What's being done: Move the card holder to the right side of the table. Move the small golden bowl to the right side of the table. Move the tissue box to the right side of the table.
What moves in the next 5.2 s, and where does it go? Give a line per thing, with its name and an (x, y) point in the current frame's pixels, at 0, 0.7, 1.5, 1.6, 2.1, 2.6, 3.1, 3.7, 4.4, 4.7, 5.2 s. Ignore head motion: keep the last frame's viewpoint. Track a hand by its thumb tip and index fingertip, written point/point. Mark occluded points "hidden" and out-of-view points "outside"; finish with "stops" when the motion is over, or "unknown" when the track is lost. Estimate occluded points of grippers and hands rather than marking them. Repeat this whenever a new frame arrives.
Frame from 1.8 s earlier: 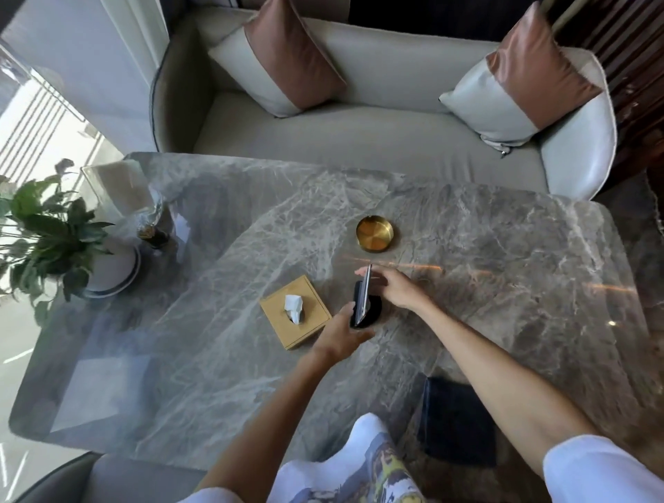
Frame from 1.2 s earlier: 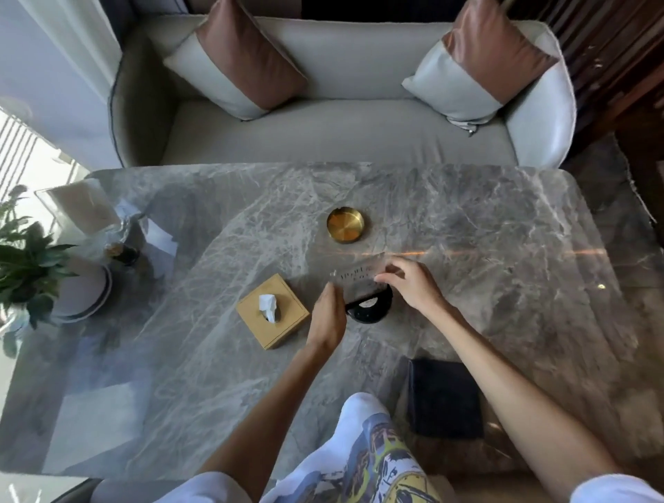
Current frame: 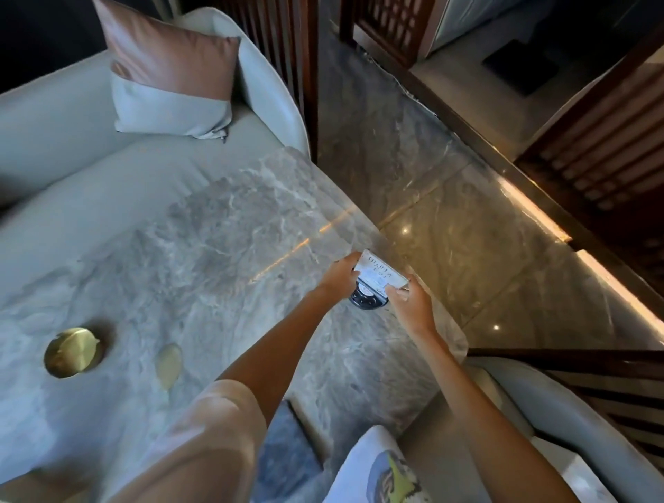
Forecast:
small golden bowl: (73, 353) (73, 353) (75, 350) (92, 336) (261, 248) (305, 237) stops
yellow tissue box: (36, 490) (36, 490) (36, 490) (36, 490) (36, 490) (36, 490) (36, 490) outside (173, 401) (343, 364) (427, 346)
left hand: (353, 271)/(357, 260) (62, 399)/(76, 399) (49, 378)/(57, 364) (66, 365)/(73, 349) (244, 258)/(246, 250) (293, 245)/(295, 240) (168, 304)/(176, 293) outside (127, 429)/(124, 414) (325, 375)/(322, 358) (432, 357)/(398, 331)
right hand: (389, 292)/(392, 284) (130, 362)/(135, 360) (85, 349)/(86, 348) (103, 336)/(103, 333) (274, 259)/(268, 252) (314, 247)/(312, 238) (226, 286)/(222, 276) outside/(40, 489) (174, 438)/(175, 418) (357, 385)/(350, 373) (455, 361)/(442, 339)

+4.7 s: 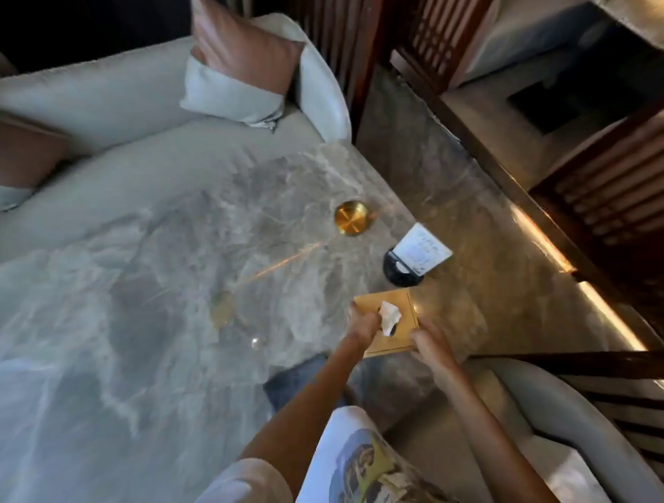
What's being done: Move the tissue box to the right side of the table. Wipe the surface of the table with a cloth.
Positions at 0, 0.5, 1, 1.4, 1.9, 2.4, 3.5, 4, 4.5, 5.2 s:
yellow tissue box: (386, 323) (450, 325) (448, 322) (460, 318) stops
dark blue-gray cloth: (299, 386) (299, 386) (299, 386) (299, 386) (299, 386) (310, 398) (280, 352) (215, 348) (225, 318) (272, 244)
left hand: (381, 319)/(370, 313) (469, 323)/(437, 303) (438, 323)/(417, 298) (304, 359)/(313, 344) (218, 426)/(230, 406) (262, 400)/(258, 392) (296, 355)/(286, 353) (246, 369)/(237, 345) (237, 355)/(233, 320) (156, 333)/(138, 317)
right hand: (406, 332)/(399, 324) (487, 331)/(474, 314) (473, 329)/(475, 314) (373, 353)/(364, 344) (304, 371)/(302, 371) (313, 372)/(317, 368) (278, 337)/(261, 358) (225, 333)/(207, 364) (245, 315)/(217, 325) (259, 269)/(261, 266)

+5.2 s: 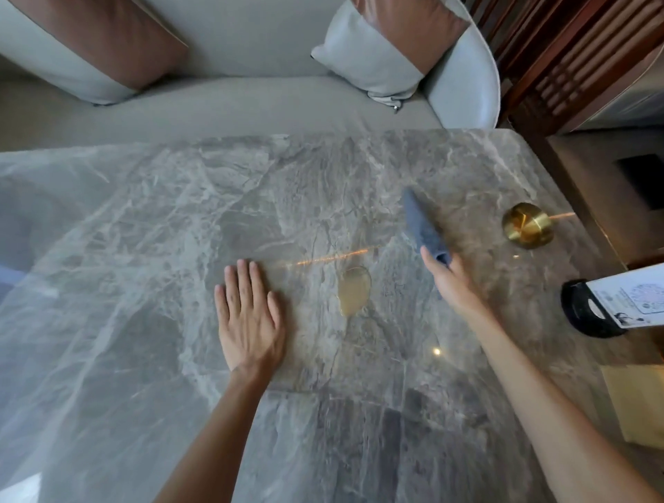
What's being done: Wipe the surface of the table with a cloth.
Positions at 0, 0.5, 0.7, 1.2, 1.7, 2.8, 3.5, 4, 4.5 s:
dark blue-gray cloth: (425, 226) (367, 263) (360, 277) (356, 296) (354, 299) (352, 304) (350, 335) (356, 287) (352, 280)
left hand: (266, 294)/(245, 265) (265, 293)/(244, 265) (262, 294)/(245, 266) (262, 295)/(244, 265) (257, 295)/(244, 265) (251, 294)/(247, 263) stops
right hand: (417, 252)/(416, 249) (352, 290)/(340, 258) (346, 309)/(331, 275) (313, 345)/(322, 292) (304, 310)/(317, 287) (316, 323)/(310, 294) (325, 390)/(317, 338) (319, 316)/(319, 281) (324, 316)/(315, 283)

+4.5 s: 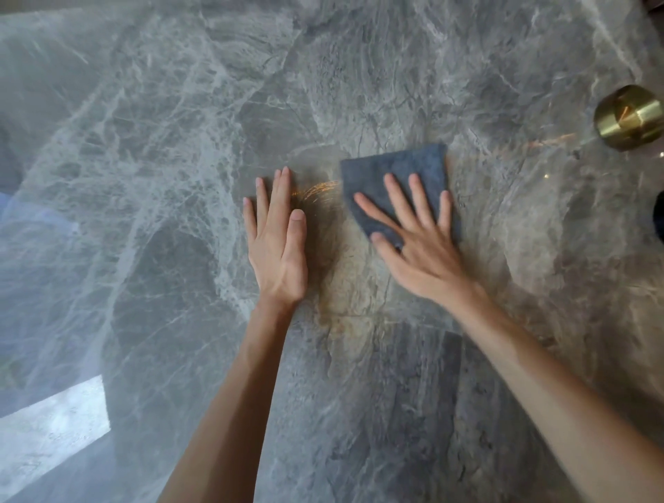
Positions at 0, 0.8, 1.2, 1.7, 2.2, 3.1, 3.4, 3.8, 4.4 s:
dark blue-gray cloth: (398, 194) (352, 202) (342, 356) (417, 257) (435, 267) (426, 354) (285, 345) (287, 301) (420, 385)
left hand: (291, 209)/(282, 172) (257, 206)/(258, 176) (242, 206)/(252, 176) (260, 223)/(268, 189) (215, 299)/(186, 262) (206, 308)/(178, 267) (176, 314)/(150, 273) (181, 316)/(160, 274) (177, 322)/(161, 282)
right hand: (377, 233)/(365, 193) (350, 231)/(313, 202) (359, 441)/(309, 379) (395, 246)/(381, 212) (416, 286)/(400, 249) (410, 385)/(386, 348) (264, 394)/(238, 358) (262, 340)/(247, 302) (406, 421)/(383, 385)

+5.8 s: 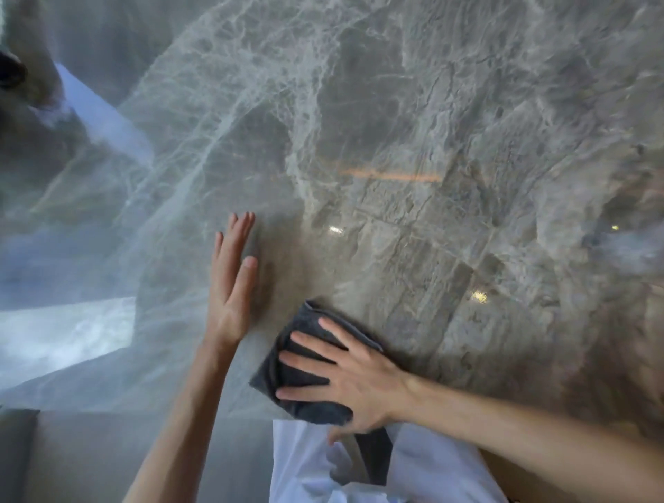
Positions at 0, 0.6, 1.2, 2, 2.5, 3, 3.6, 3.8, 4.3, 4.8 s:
dark blue-gray cloth: (314, 365) (472, 443) outside (417, 172) (428, 369) (450, 405) (170, 181) (69, 92) (94, 133) (93, 134)
left hand: (252, 252)/(250, 216) (495, 469)/(474, 397) (658, 190)/(624, 206) (388, 186)/(387, 176) (399, 405)/(402, 411) (368, 420)/(383, 409) (39, 199)/(87, 178) outside (22, 175)/(46, 163) (88, 197)/(81, 139)
right hand: (330, 432)/(283, 383) (478, 444)/(450, 451) outside (456, 192)/(410, 162) (474, 386)/(410, 373) (512, 412)/(467, 384) (194, 181)/(197, 165) (97, 89)/(83, 79) (155, 154)/(110, 138) (147, 184)/(107, 148)

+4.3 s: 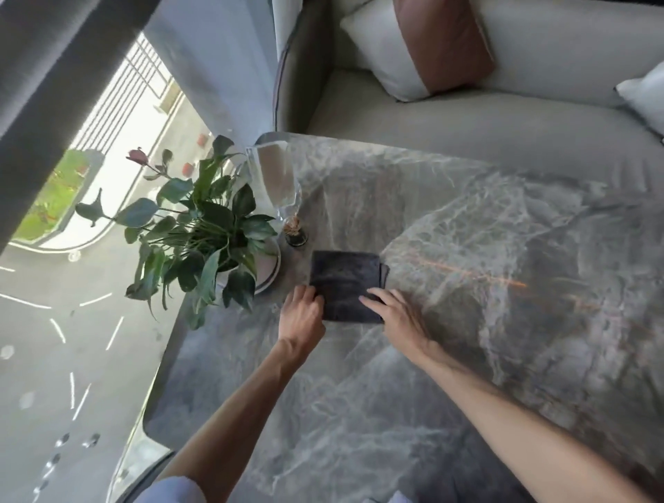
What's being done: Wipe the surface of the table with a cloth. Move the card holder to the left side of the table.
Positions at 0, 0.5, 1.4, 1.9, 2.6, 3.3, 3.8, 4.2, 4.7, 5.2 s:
card holder with white card and black base: outside outside outside outside outside (623, 382) (331, 356) (203, 347) (212, 323) (218, 319)
left hand: (311, 317)/(318, 305) (341, 335)/(342, 291) outside outside outside outside (299, 421)/(303, 386) (159, 423)/(157, 425) (166, 390)/(177, 385) (186, 365)/(181, 344)
right hand: (393, 315)/(362, 296) (384, 336)/(360, 303) outside outside outside outside (352, 371)/(335, 378) (183, 333)/(170, 346) (192, 323)/(173, 307) (217, 373)/(226, 307)

